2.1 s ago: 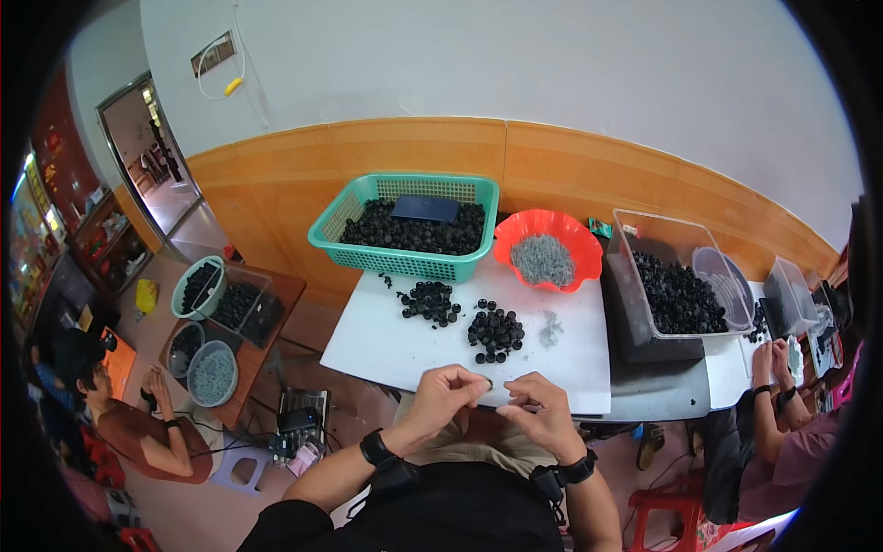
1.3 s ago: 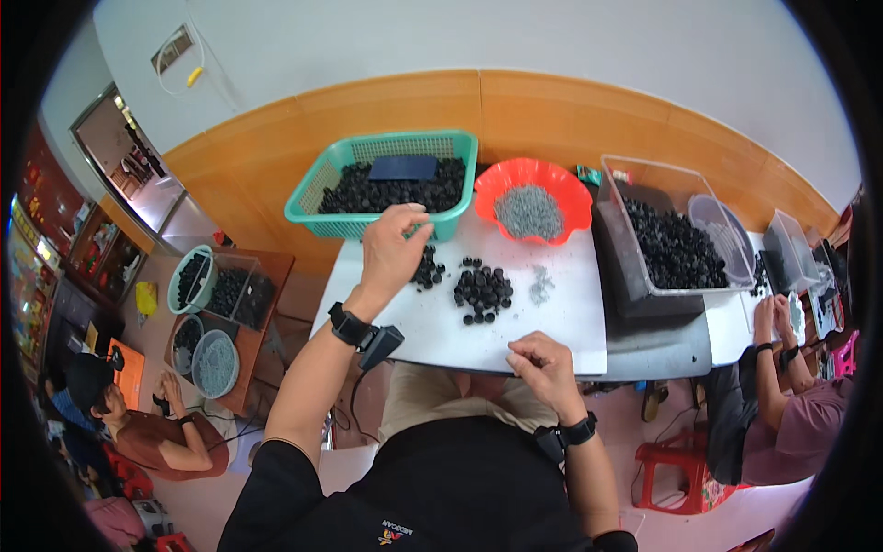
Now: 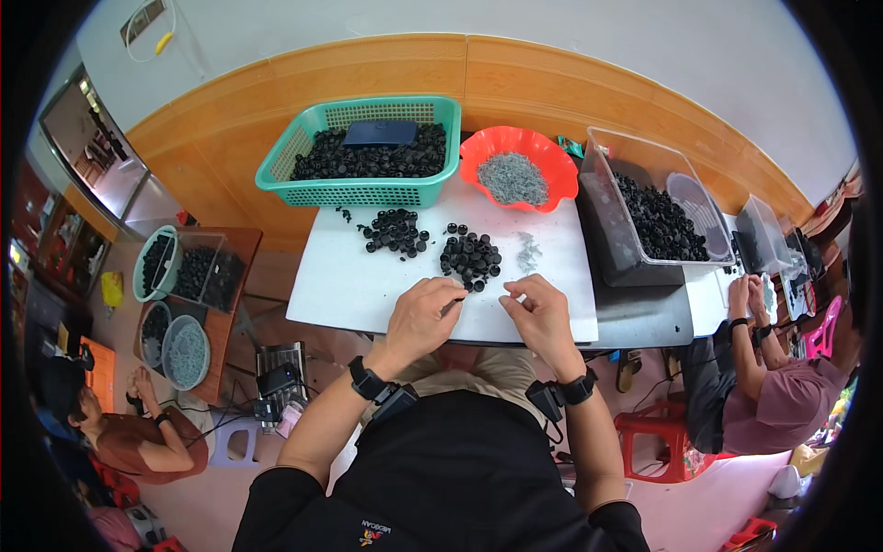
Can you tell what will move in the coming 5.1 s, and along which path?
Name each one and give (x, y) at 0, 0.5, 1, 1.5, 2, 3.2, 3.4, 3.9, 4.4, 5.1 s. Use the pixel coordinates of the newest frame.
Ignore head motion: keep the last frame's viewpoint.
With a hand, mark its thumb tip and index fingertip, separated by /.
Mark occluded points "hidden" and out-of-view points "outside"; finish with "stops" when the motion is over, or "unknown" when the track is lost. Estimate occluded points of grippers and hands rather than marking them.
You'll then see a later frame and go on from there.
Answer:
small black plastic insert: hidden hidden hidden hidden (466, 284) (460, 298) (460, 297) (460, 297) (459, 302) (467, 317)
small grey pin: hidden hidden hidden hidden hidden hidden hidden hidden (514, 293) (472, 315)
left hand: (460, 304)/(463, 293) (462, 306)/(463, 294) (464, 308)/(464, 295) (464, 308)/(464, 295) (457, 297)/(458, 286) (456, 312)/(458, 297) (456, 312)/(457, 298) (457, 312)/(459, 299) (458, 312)/(461, 299) (460, 328)/(464, 316)
right hand: (506, 300)/(506, 290) (492, 284)/(487, 271) (491, 291)/(483, 275) (482, 293)/(481, 279) (477, 291)/(476, 279) (544, 271)/(538, 263) (543, 270)/(538, 262) (544, 270)/(541, 263) (517, 299)/(522, 293) (475, 325)/(489, 311)

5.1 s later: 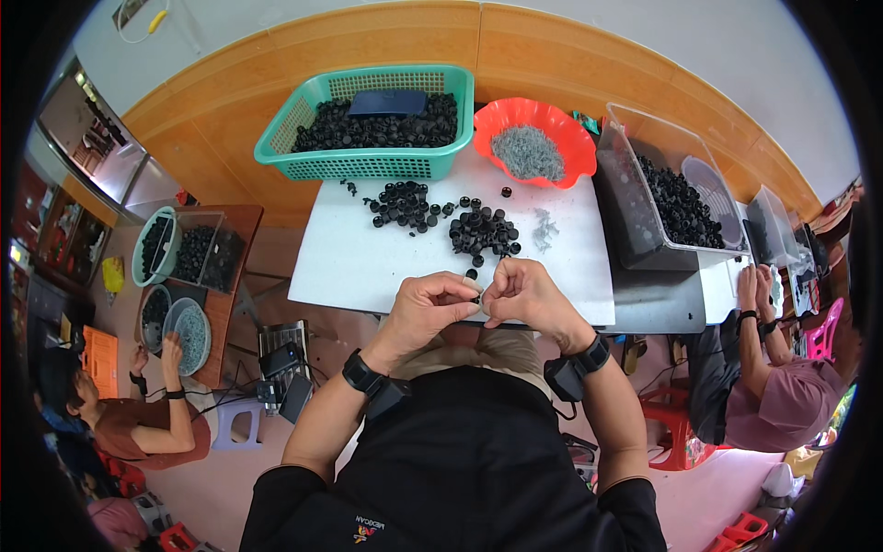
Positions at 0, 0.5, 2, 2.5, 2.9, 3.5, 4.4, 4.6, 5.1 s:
small black plastic insert: (479, 297) (482, 307) (482, 290) (487, 292) (499, 293) (505, 289) (534, 283) stops
round black plastic cap: hidden hidden hidden hidden hidden (479, 261) (479, 261) (475, 263) (477, 279)
left hand: (471, 308)/(475, 296) (474, 319)/(478, 308) (472, 297)/(479, 278) (476, 295)/(479, 283) (487, 294)/(490, 283) (490, 286)/(497, 281) (475, 286)/(473, 271) (470, 274)/(468, 260) (475, 287)/(473, 276)
right hand: (488, 306)/(503, 290) (489, 309)/(499, 294) (485, 308)/(488, 284) (486, 305)/(490, 284) (497, 304)/(503, 285) (503, 298)/(512, 281) (532, 290)/(528, 279) (537, 288)/(531, 277) (540, 290)/(531, 278)

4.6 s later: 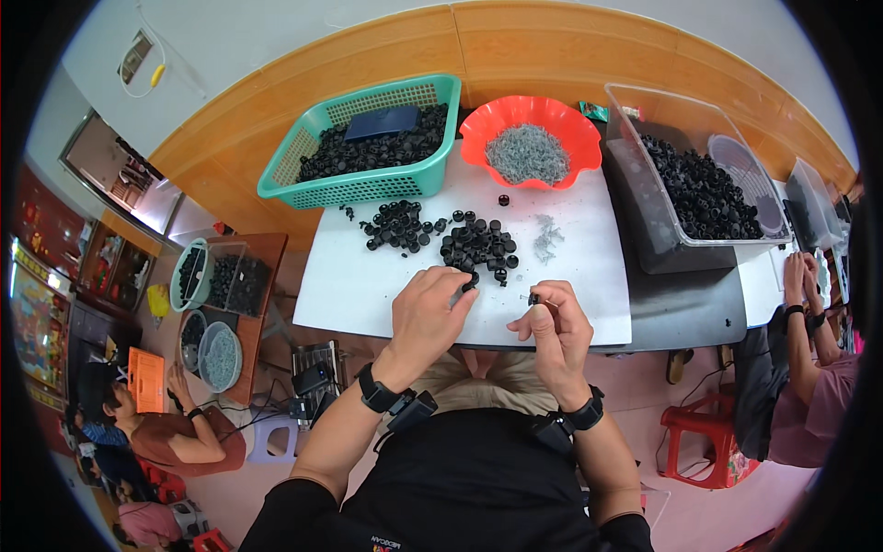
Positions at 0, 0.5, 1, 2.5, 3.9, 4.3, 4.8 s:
small black plastic insert: (534, 299) (535, 299) (530, 301) (496, 306) (497, 312) hidden hidden
round black plastic cap: (470, 280) (472, 298) (475, 297) (483, 301) (490, 309) stops
left hand: (468, 292)/(465, 278) (473, 306)/(470, 294) (465, 300)/(471, 288) (465, 302)/(475, 291) (473, 309)/(483, 300) (479, 312)/(490, 307) (480, 314)/(489, 309)
right hand: (534, 306)/(528, 293) (537, 307)/(528, 295) (532, 310)/(525, 297) (496, 314)/(501, 297) (495, 320)/(501, 304) (500, 322)/(505, 307) (503, 321)/(505, 307)

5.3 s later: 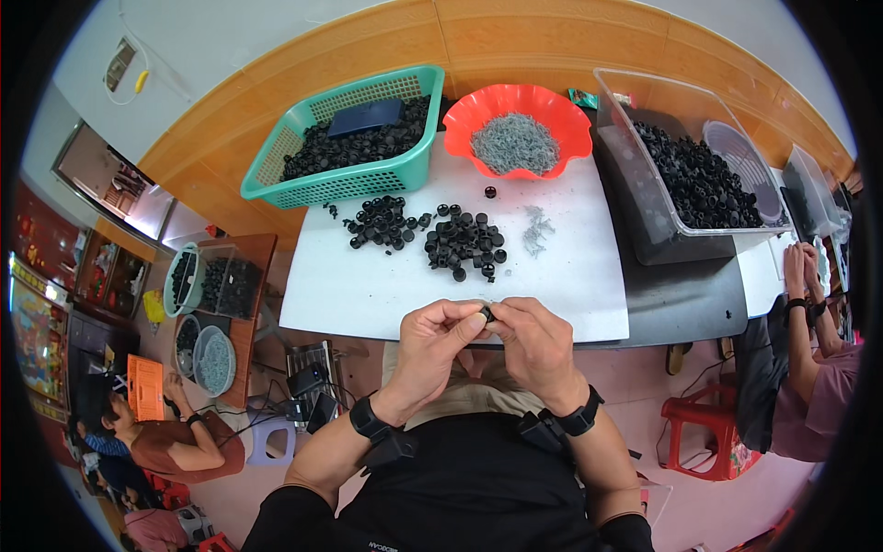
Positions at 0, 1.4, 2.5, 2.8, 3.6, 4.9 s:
left hand: (474, 319)/(481, 311) (479, 326)/(481, 325) (370, 150)/(364, 139) (411, 213)/(404, 200) (487, 289)/(489, 271) (464, 293)/(455, 279)
right hand: (495, 329)/(497, 307) (485, 343)/(487, 315) (495, 335)/(496, 313) (510, 321)/(508, 311) (512, 322)/(509, 311) (487, 284)/(485, 270)

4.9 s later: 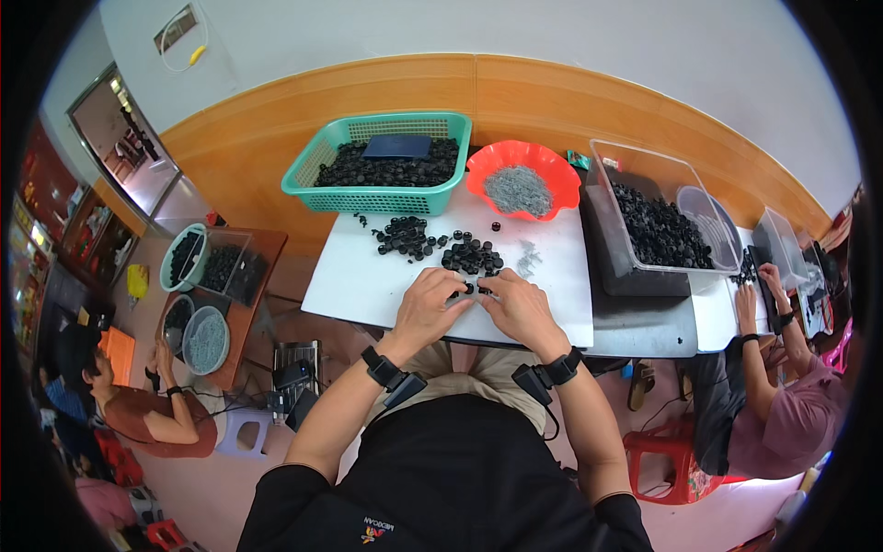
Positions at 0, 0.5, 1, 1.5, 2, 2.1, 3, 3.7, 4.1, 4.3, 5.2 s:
small black plastic insert: hidden hidden hidden hidden hidden hidden (471, 288) (461, 292) (463, 292) (465, 291) (472, 309)
left hand: (466, 302)/(461, 290) (470, 300)/(463, 286) (470, 299)/(463, 287) (470, 300)/(466, 291) (473, 301)/(468, 292) (472, 302)/(469, 292) (462, 290)/(465, 285) (451, 290)/(452, 282) (453, 293)/(454, 286) (454, 294)/(454, 288) (467, 317)/(473, 301)
right hand: (486, 297)/(485, 286) (491, 277)/(482, 265) (489, 275)/(486, 272) (482, 280)/(483, 277) (485, 288)/(488, 280) (483, 288)/(487, 280) (471, 300)/(474, 283) (473, 302)/(470, 288) (475, 297)/(474, 290) (476, 295)/(477, 289) (478, 310)/(479, 304)

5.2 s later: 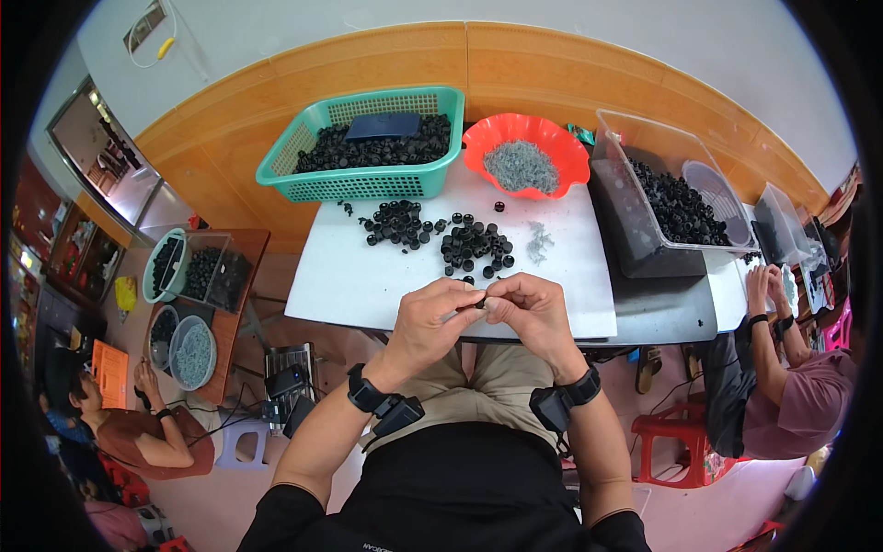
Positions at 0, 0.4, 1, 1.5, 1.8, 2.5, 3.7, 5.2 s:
small grey pin: hidden hidden hidden hidden hidden (543, 258) (496, 310) (497, 307)
right hand: (487, 302)/(488, 295) (493, 300)/(494, 295) (550, 277)/(550, 267) (539, 266)/(542, 259) (541, 266)/(544, 263) (549, 264)/(550, 255) (498, 319)/(495, 311) (498, 314)/(489, 288)

